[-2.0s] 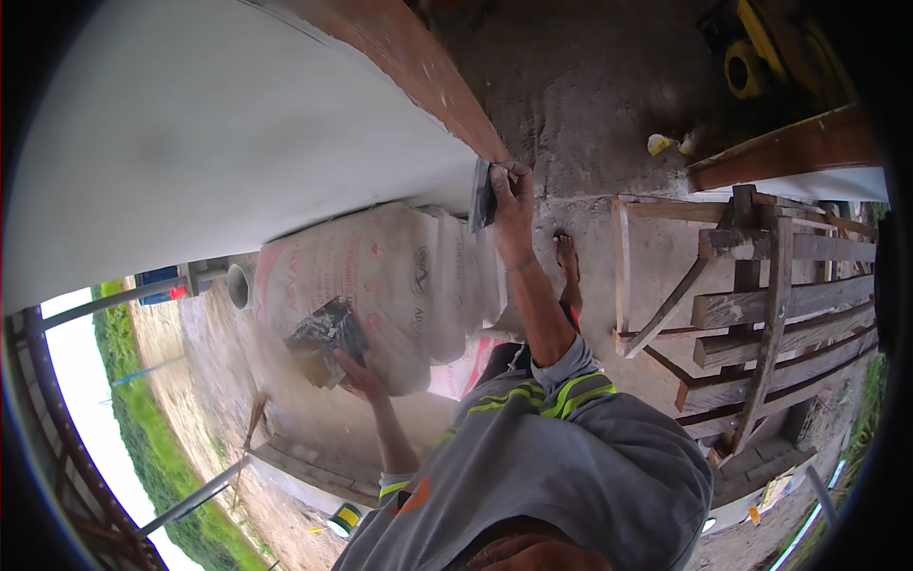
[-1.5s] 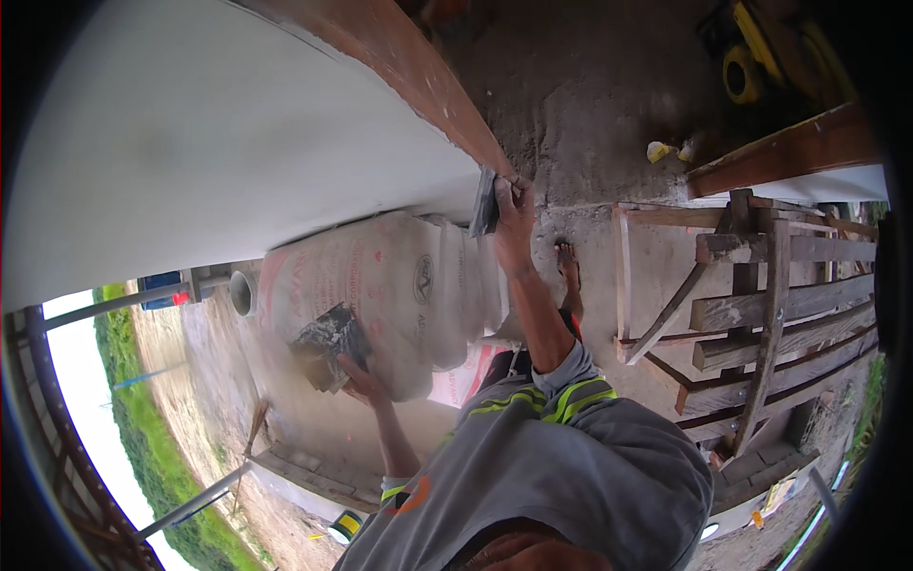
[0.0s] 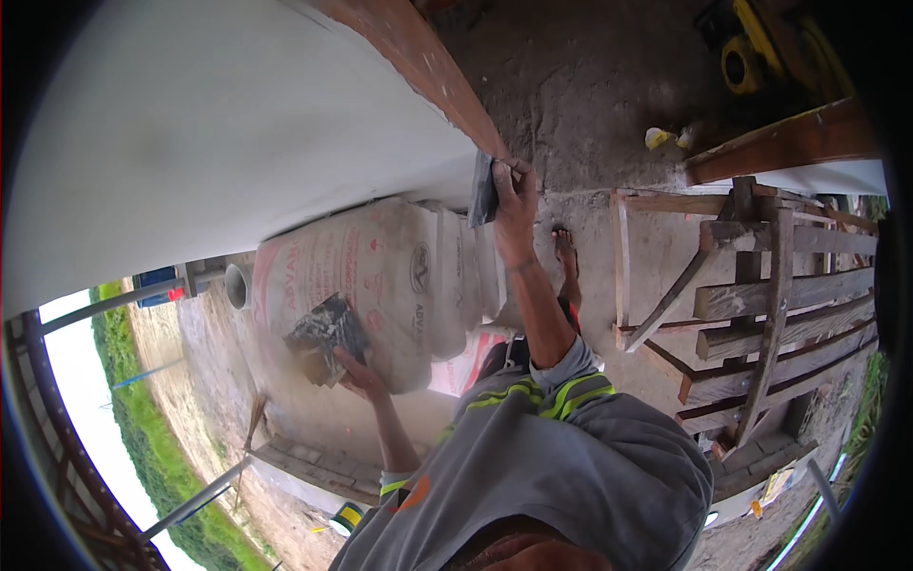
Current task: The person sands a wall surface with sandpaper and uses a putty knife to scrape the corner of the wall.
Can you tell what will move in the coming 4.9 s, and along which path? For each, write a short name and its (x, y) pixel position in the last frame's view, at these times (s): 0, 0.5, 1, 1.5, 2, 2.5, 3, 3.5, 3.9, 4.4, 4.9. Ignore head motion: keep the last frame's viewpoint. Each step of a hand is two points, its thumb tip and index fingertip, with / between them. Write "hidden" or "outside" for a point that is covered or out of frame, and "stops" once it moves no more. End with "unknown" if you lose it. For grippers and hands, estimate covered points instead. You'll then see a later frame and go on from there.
wide metal putty knife: (482, 188) (449, 176) (485, 190) (489, 189) (486, 188) (487, 182) (492, 190) (546, 142) (511, 162) (474, 169) (459, 181)
right hand: (503, 164)/(505, 160) (480, 161)/(492, 152) (509, 167)/(506, 164) (507, 164)/(504, 164) (507, 156)/(505, 158) (506, 153)/(505, 153) (510, 161)/(515, 156) (553, 151)/(559, 133) (533, 146)/(527, 126) (496, 148)/(502, 135) (486, 160)/(493, 146)

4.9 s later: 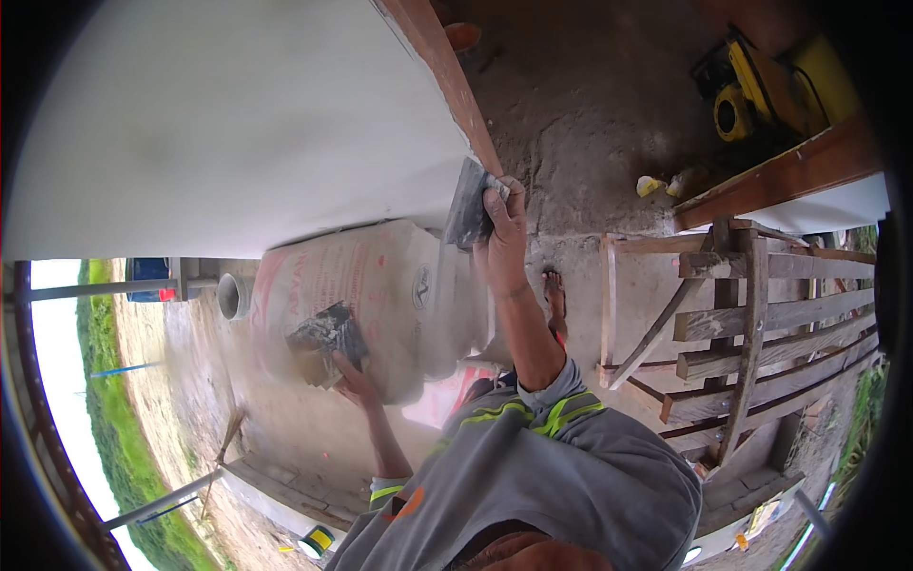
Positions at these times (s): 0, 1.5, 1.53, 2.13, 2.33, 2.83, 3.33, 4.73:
wide metal putty knife: (468, 206) (473, 202) (473, 202) (471, 196) (466, 187) (468, 190) (469, 196) (463, 172)
right hand: (493, 188)/(499, 178) (495, 181)/(496, 172) (496, 181)/(497, 171) (490, 174)/(492, 164) (492, 168)/(493, 158) (497, 172)/(499, 161) (492, 171)/(492, 162) (494, 148)/(490, 144)

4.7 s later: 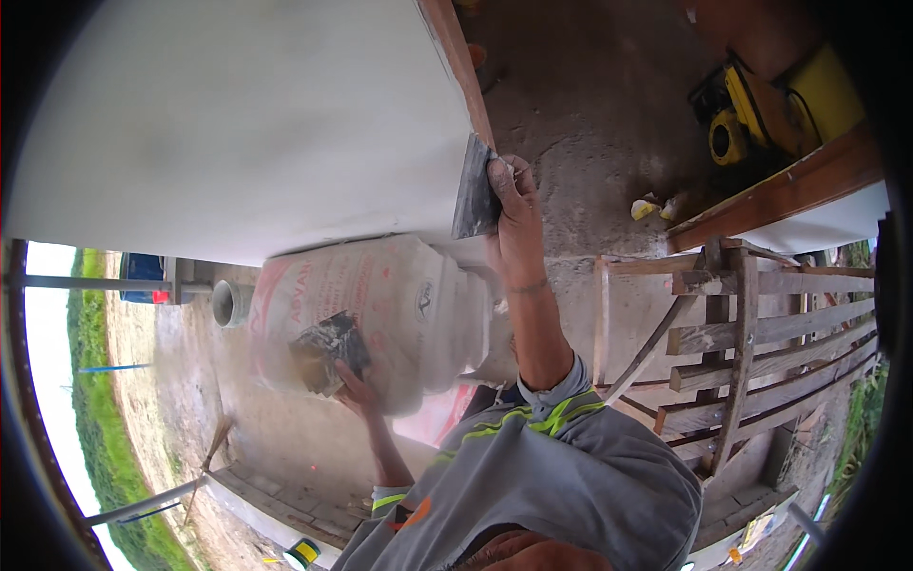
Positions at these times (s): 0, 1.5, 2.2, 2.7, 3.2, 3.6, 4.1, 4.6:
wide metal putty knife: (475, 190) (481, 185) (470, 166) (467, 163) (467, 164) (456, 152) (481, 154) (470, 154)
right hand: (506, 169)/(501, 165) (504, 152)/(497, 156) (502, 138)/(488, 140) (501, 137)/(493, 138) (500, 136)/(491, 141) (498, 122)/(487, 126) (524, 132)/(509, 129) (513, 133)/(496, 130)

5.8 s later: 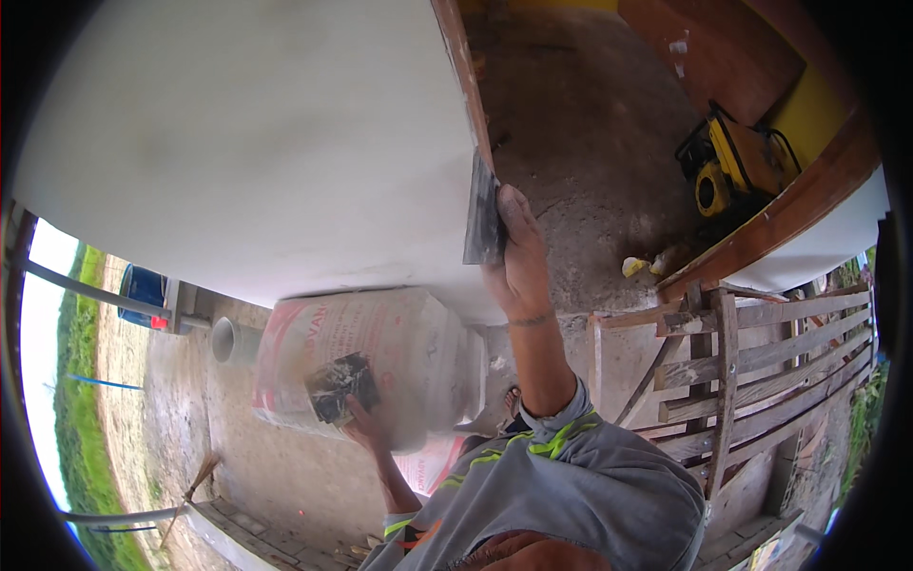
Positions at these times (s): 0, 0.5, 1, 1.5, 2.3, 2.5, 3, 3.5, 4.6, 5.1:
wide metal putty knife: (482, 213) (491, 212) (483, 212) (473, 196) (535, 167) (536, 177) (519, 167) (520, 142) (505, 193) (483, 236)
right hand: (514, 191)/(499, 189) (521, 197)/(505, 191) (515, 193)/(498, 192) (510, 175)/(493, 169) (555, 190)/(576, 187) (553, 199)/(573, 190) (542, 177)/(549, 169) (546, 156)/(555, 147) (529, 190)/(535, 180) (509, 218)/(511, 204)

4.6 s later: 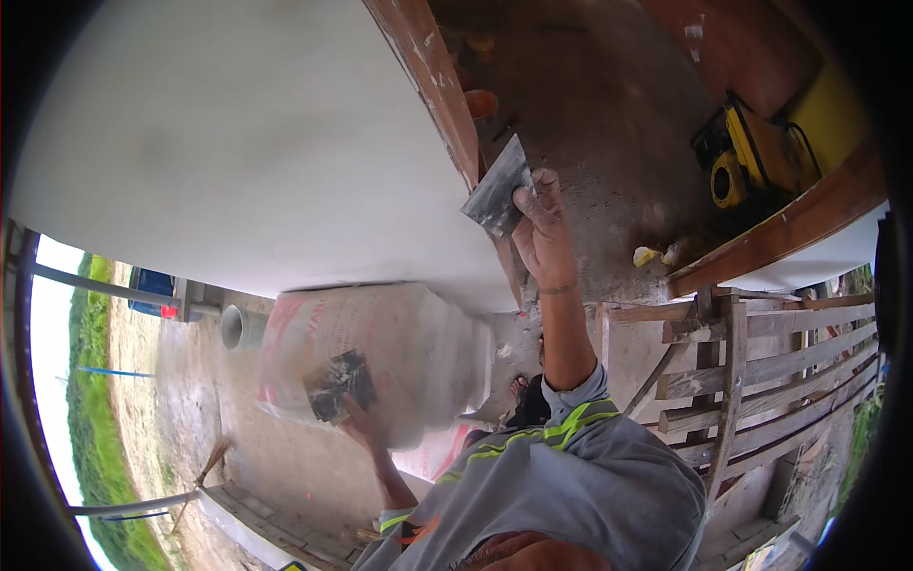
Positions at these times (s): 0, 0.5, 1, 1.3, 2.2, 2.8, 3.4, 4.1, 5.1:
wide metal putty knife: (499, 191) (474, 239) (467, 240) (468, 232) (485, 247) (483, 249) (481, 248) (478, 253) (475, 240)
right hand: (524, 189)/(532, 176) (502, 220)/(506, 203) (497, 221)/(506, 206) (500, 212)/(504, 199) (508, 223)/(503, 208) (508, 229)/(497, 214) (502, 226)/(493, 213) (503, 224)/(494, 212) (505, 217)/(492, 206)

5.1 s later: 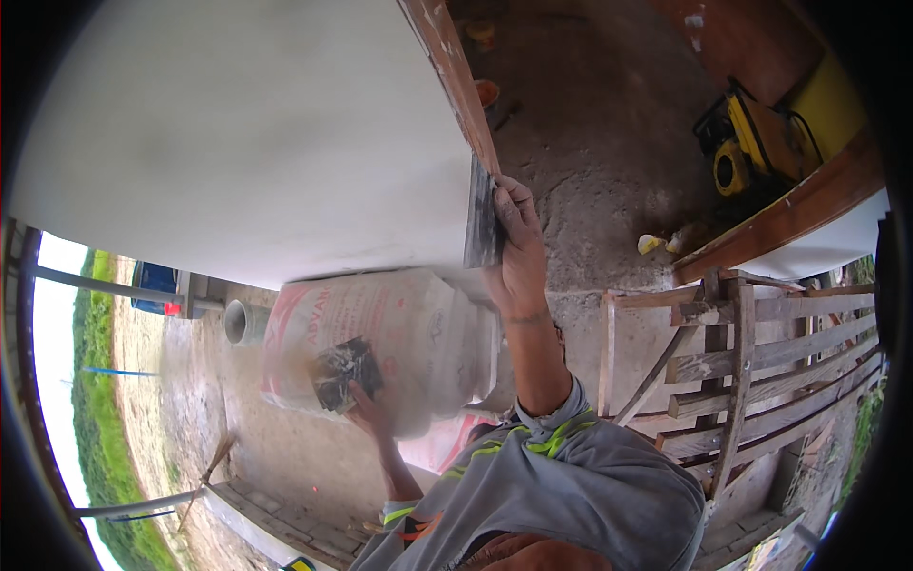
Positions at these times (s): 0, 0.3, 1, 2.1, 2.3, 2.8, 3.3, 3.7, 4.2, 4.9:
wide metal putty knife: (482, 216) (484, 223) (553, 198) (488, 201) (468, 202) (474, 210) (472, 207) (467, 191) (457, 145) (455, 91)
right hand: (512, 193)/(499, 182) (508, 194)/(497, 182) (577, 193)/(588, 158) (464, 216)/(475, 160) (461, 221)/(467, 160) (473, 210)/(470, 164) (472, 211)/(469, 158) (460, 205)/(460, 138) (462, 176)/(454, 91) (474, 113)/(430, 28)

